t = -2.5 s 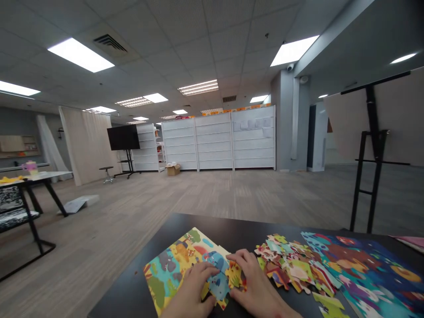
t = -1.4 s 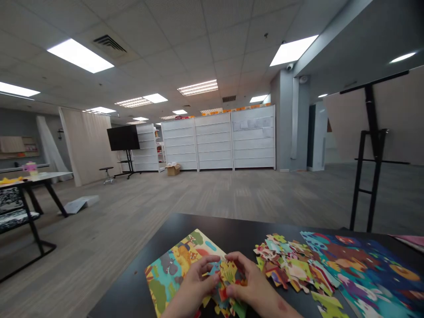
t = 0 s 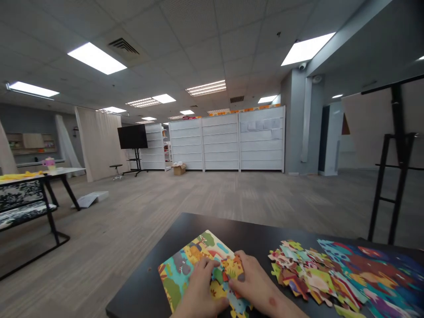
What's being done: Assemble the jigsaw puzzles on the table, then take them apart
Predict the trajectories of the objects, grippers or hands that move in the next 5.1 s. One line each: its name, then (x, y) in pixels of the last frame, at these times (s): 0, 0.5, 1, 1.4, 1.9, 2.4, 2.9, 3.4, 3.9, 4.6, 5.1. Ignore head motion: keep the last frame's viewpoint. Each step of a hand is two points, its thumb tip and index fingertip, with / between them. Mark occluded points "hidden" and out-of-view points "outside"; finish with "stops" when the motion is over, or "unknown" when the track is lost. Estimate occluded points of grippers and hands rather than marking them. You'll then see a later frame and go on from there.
yellow and teal animal jigsaw puzzle: (204, 272) (203, 271) (207, 274) (209, 274) (212, 274) (218, 273) (220, 273) (218, 274) (217, 272) stops
left hand: (223, 300)/(222, 267) (225, 307)/(222, 265) (225, 288)/(227, 282) outside/(229, 267) outside/(233, 263) outside/(223, 260) (227, 278)/(226, 273) (224, 270)/(223, 268) outside/(215, 275) (230, 313)/(225, 276) (231, 312)/(222, 273)
right hand: (236, 283)/(233, 260) (244, 263)/(243, 244) (246, 258)/(246, 244) (243, 284)/(237, 258) (238, 283)/(235, 259) (241, 272)/(238, 256) (242, 252)/(242, 246) (239, 256)/(237, 250) (241, 253)/(241, 249) (237, 268)/(241, 259) (238, 270)/(241, 253)

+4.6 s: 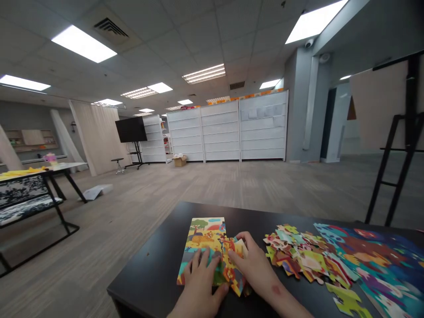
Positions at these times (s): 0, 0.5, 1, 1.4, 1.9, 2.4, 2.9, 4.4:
yellow and teal animal jigsaw puzzle: (209, 252) (212, 253) (213, 250) (216, 253) (220, 254) (221, 252) (222, 247) (219, 254)
left hand: (224, 290)/(220, 258) (225, 290)/(218, 256) (219, 291)/(217, 246) (228, 306)/(218, 250) (207, 272)/(199, 241) (219, 258)/(218, 246) (209, 245)/(209, 246) (215, 255)/(210, 240)
right hand: (231, 251)/(235, 242) (232, 253)/(236, 237) (232, 247)/(236, 238) (228, 255)/(232, 238) (237, 240)/(238, 231) (236, 236)/(240, 227) (243, 230)/(245, 224) (230, 249)/(230, 234)

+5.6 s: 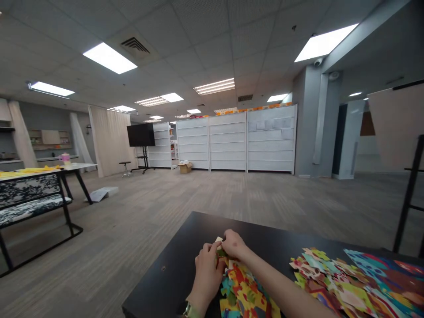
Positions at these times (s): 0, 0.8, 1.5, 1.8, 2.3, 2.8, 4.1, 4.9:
yellow and teal animal jigsaw puzzle: (240, 287) (244, 281) (241, 285) (260, 298) (263, 301) (259, 303) (251, 293) (255, 300)
left hand: (218, 264)/(222, 244) (213, 247)/(210, 238) (220, 246)/(213, 237) (250, 273)/(242, 262) (245, 261)/(237, 253) (245, 272)/(241, 257) outside/(241, 270) outside/(238, 264)
right hand: (219, 240)/(222, 236) (223, 241)/(223, 235) (259, 283)/(253, 266) (274, 270)/(263, 253) (275, 276)/(263, 258) (269, 275)/(258, 260) (241, 264)/(236, 260) (238, 274)/(237, 276)

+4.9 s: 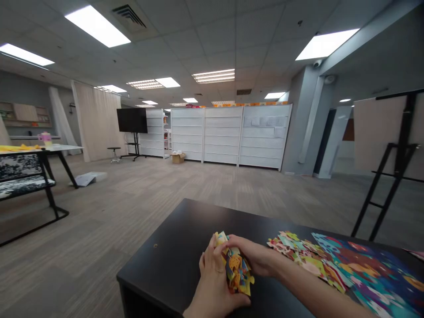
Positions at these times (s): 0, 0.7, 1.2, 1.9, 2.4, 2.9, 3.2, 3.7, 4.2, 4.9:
yellow and teal animal jigsaw puzzle: (236, 267) (240, 251) (250, 248) (246, 255) (244, 263) (249, 255) (248, 254) (247, 265) stops
left hand: (246, 308)/(224, 241) (222, 254)/(212, 222) (225, 290)/(233, 253) (255, 282)/(232, 228) (242, 284)/(228, 229) (234, 263)/(234, 248) (233, 260)/(225, 261) (247, 279)/(236, 235) (253, 304)/(236, 234) (248, 295)/(244, 238)
right hand: (224, 247)/(223, 249) (242, 252)/(243, 228) (252, 257)/(255, 229) (252, 285)/(245, 235) (253, 291)/(240, 241) (258, 275)/(249, 233) (256, 272)/(248, 232) (257, 305)/(243, 235) (249, 304)/(243, 231) (250, 260)/(244, 232)

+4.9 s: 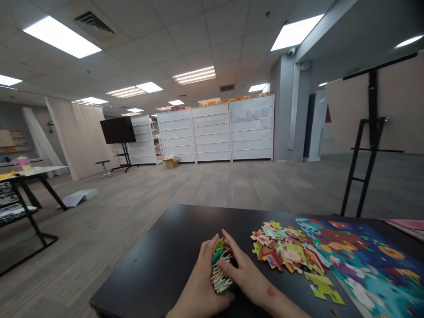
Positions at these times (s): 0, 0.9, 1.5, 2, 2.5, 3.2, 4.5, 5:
left hand: (225, 296)/(220, 236) (220, 291)/(225, 248) (216, 296)/(220, 248) (211, 292)/(215, 245) (212, 292)/(215, 241) (220, 301)/(219, 244) unknown
right hand: (223, 259)/(222, 230) (229, 243)/(223, 239) (228, 270)/(217, 255) (229, 248)/(226, 239) (232, 246)/(229, 236) (225, 256)/(219, 241) unknown

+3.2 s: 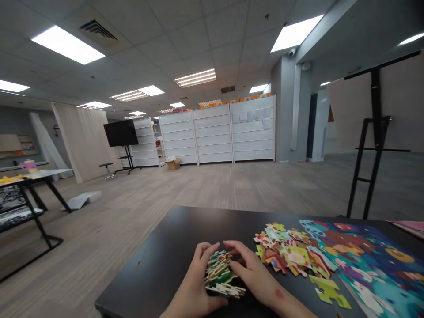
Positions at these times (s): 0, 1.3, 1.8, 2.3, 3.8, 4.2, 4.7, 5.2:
yellow and teal animal jigsaw puzzle: (221, 272) hidden hidden (221, 266) (216, 270) (221, 265) (224, 264) (212, 268)

